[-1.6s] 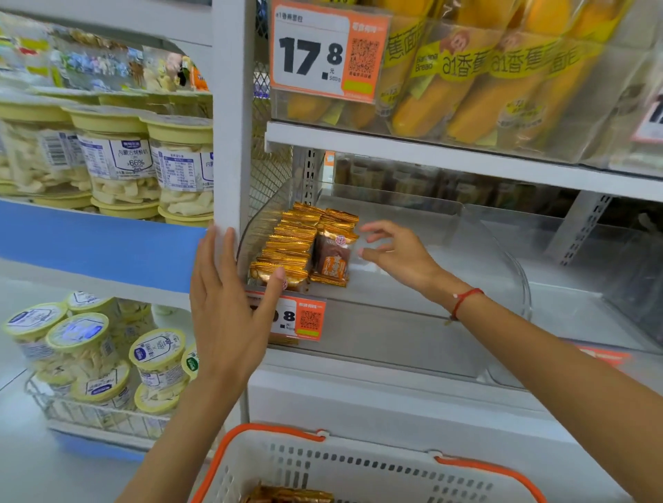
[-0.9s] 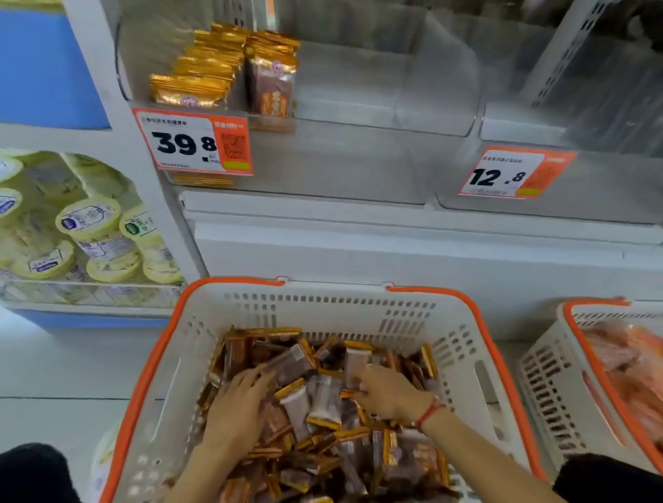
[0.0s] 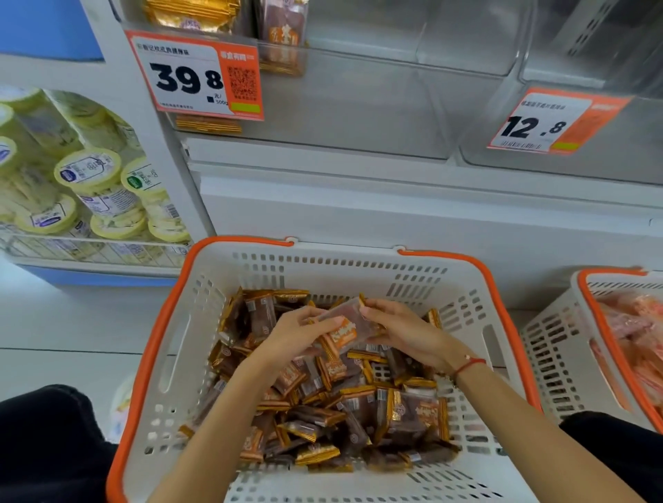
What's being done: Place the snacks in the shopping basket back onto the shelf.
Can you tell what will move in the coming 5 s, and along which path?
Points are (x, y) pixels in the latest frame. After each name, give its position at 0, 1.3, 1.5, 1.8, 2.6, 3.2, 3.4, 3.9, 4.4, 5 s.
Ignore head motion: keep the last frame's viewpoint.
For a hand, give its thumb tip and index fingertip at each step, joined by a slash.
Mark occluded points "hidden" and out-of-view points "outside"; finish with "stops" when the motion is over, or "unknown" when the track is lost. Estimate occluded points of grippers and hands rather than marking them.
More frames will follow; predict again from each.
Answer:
bunch of gold-edged brown snack packets: (343, 328) (305, 294) (311, 301) (262, 301) (289, 292) (307, 178) (285, 79) outside (290, 32) (281, 39)
left hand: (340, 317)/(336, 317) (285, 271)/(317, 282) (303, 281)/(321, 291) (257, 285)/(252, 280) (287, 271)/(285, 271) (283, 113)/(309, 156) (228, 7)/(252, 8) outside outside outside
right hand: (357, 309)/(346, 308) (318, 330)/(309, 324) (319, 297)/(332, 276) (300, 303)/(288, 299) (358, 289)/(347, 276) (298, 170)/(290, 146) (265, 64)/(262, 45) outside (277, 41)/(297, 20) (285, 50)/(298, 43)

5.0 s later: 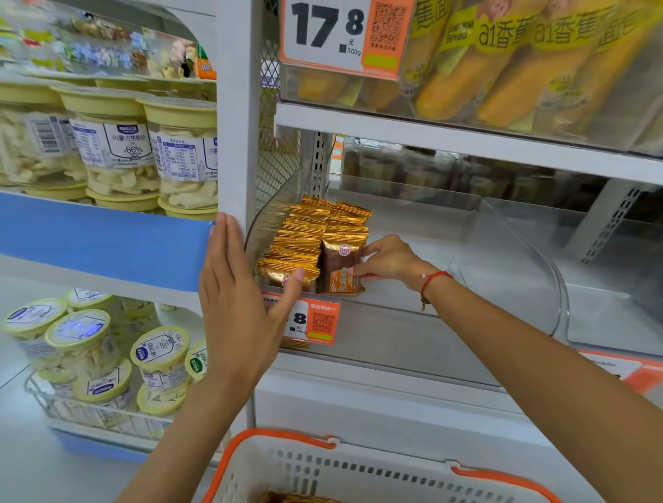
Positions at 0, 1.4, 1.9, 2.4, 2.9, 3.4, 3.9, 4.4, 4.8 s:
left hand: (297, 264)/(226, 213) (323, 333)/(329, 296) outside outside outside/(427, 501) outside outside outside (324, 500)/(328, 502)
right hand: (346, 270)/(355, 261) (394, 361)/(376, 345) outside outside outside outside outside outside outside

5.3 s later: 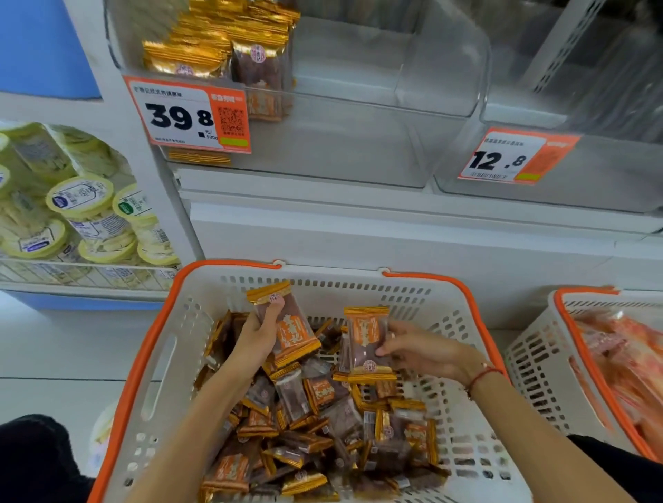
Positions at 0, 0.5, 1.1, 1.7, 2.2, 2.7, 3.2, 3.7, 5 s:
bunch of gold-edged brown snack packets: (285, 325) (312, 325) (316, 285) (295, 87) (281, 68) (269, 90) (264, 90) (263, 101) (263, 101)
gold-edged brown snack packet: (368, 343) (350, 366) hidden hidden hidden hidden hidden hidden hidden
left hand: (280, 297)/(287, 301) (316, 311)/(314, 310) (316, 257)/(321, 257) (265, 27)/outside (210, 77)/outside (212, 81)/outside (211, 82)/outside (189, 98)/(100, 26) (336, 368)/(321, 314)
right hand: (374, 355)/(360, 339) (369, 370)/(346, 339) (314, 267)/(320, 217) (273, 112)/(278, 49) (271, 84)/(279, 22) (268, 105)/(261, 15) (264, 89)/(265, 28) (275, 51)/(267, 10) (340, 334)/(355, 332)

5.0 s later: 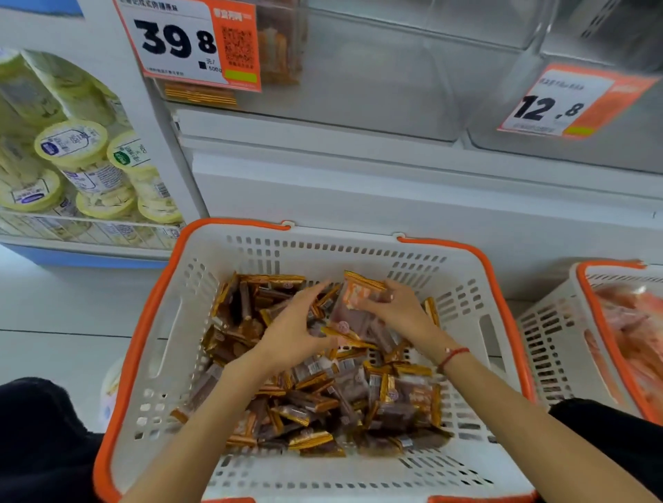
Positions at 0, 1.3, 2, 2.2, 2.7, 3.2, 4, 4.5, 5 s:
bunch of gold-edged brown snack packets: (355, 308) (321, 281) (300, 285) (311, 287) (323, 297) (293, 287) (307, 269) (318, 283) (314, 171)
gold-edged brown snack packet: hidden (366, 259) (345, 281) (353, 276) hidden hidden hidden hidden hidden
left hand: (346, 334)/(332, 279) (312, 254)/(336, 282) (305, 277)/(309, 278) (297, 265)/(312, 272) (325, 291)/(312, 286) (284, 271)/(292, 272) (288, 241)/(305, 246) (294, 256)/(325, 266) (318, 146)/(311, 115)
right hand: (351, 300)/(366, 299) (351, 271)/(344, 246) (347, 274)/(340, 259) (358, 272)/(363, 258) (339, 303)/(352, 308) (380, 407)/(391, 410) (336, 288)/(307, 272) (321, 282)/(326, 257) (314, 182)/(320, 100)

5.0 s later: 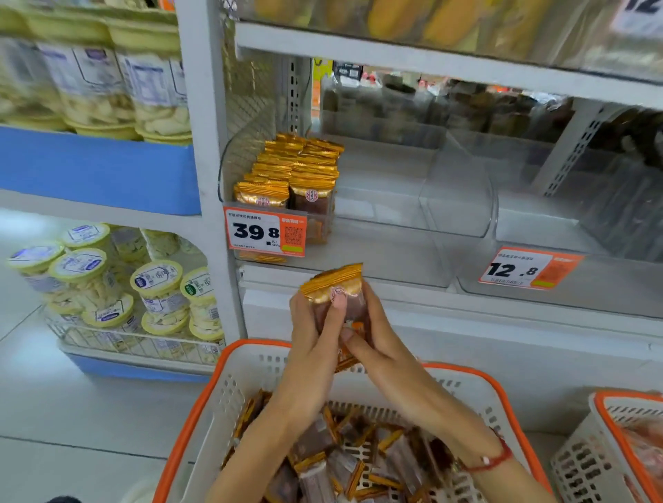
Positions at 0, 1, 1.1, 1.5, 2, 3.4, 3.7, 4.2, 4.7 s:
bunch of gold-edged brown snack packets: (339, 311) (306, 209) (307, 219) (312, 226) stops
bunch of gold-edged brown snack packets: hidden hidden hidden hidden hidden (349, 426) (299, 431) (310, 410) (325, 410)
gold-edged brown snack packet: hidden hidden hidden hidden hidden hidden outside (372, 433) (357, 380)
left hand: (343, 303)/(339, 279) (258, 197)/(210, 167) (269, 208)/(215, 169) (286, 224)/(214, 168) (271, 237)/(234, 195) (361, 450)/(355, 394) (296, 420)/(301, 417) (321, 417)/(322, 394) (322, 387)/(329, 394)
right hand: (340, 325)/(345, 270) (302, 221)/(305, 189) (305, 214)/(307, 186) (311, 208)/(309, 188) (345, 207)/(336, 185) (363, 419)/(355, 419) outside (376, 446)/(365, 429) (361, 398)/(357, 370)

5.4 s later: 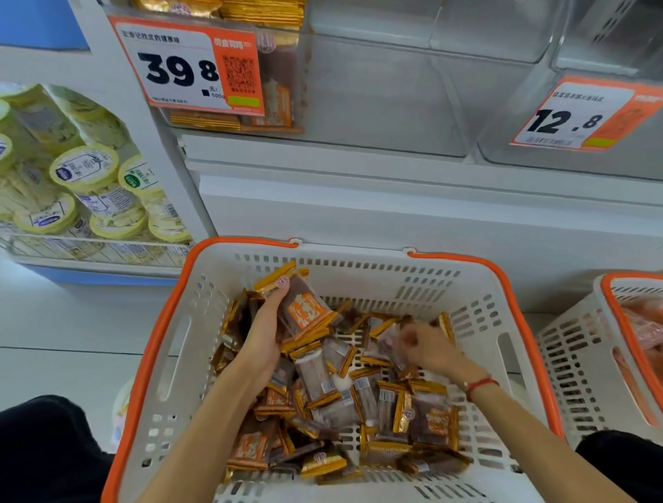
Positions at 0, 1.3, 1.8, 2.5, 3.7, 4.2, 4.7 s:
bunch of gold-edged brown snack packets: (296, 305) (333, 294) (348, 285) outside outside (337, 1) outside
left hand: (288, 284)/(301, 283) (332, 288)/(336, 275) (321, 272)/(347, 269) outside outside/(238, 4) outside/(241, 4) outside
right hand: (392, 341)/(397, 356) (352, 268)/(338, 245) (342, 273)/(343, 269) outside outside outside outside

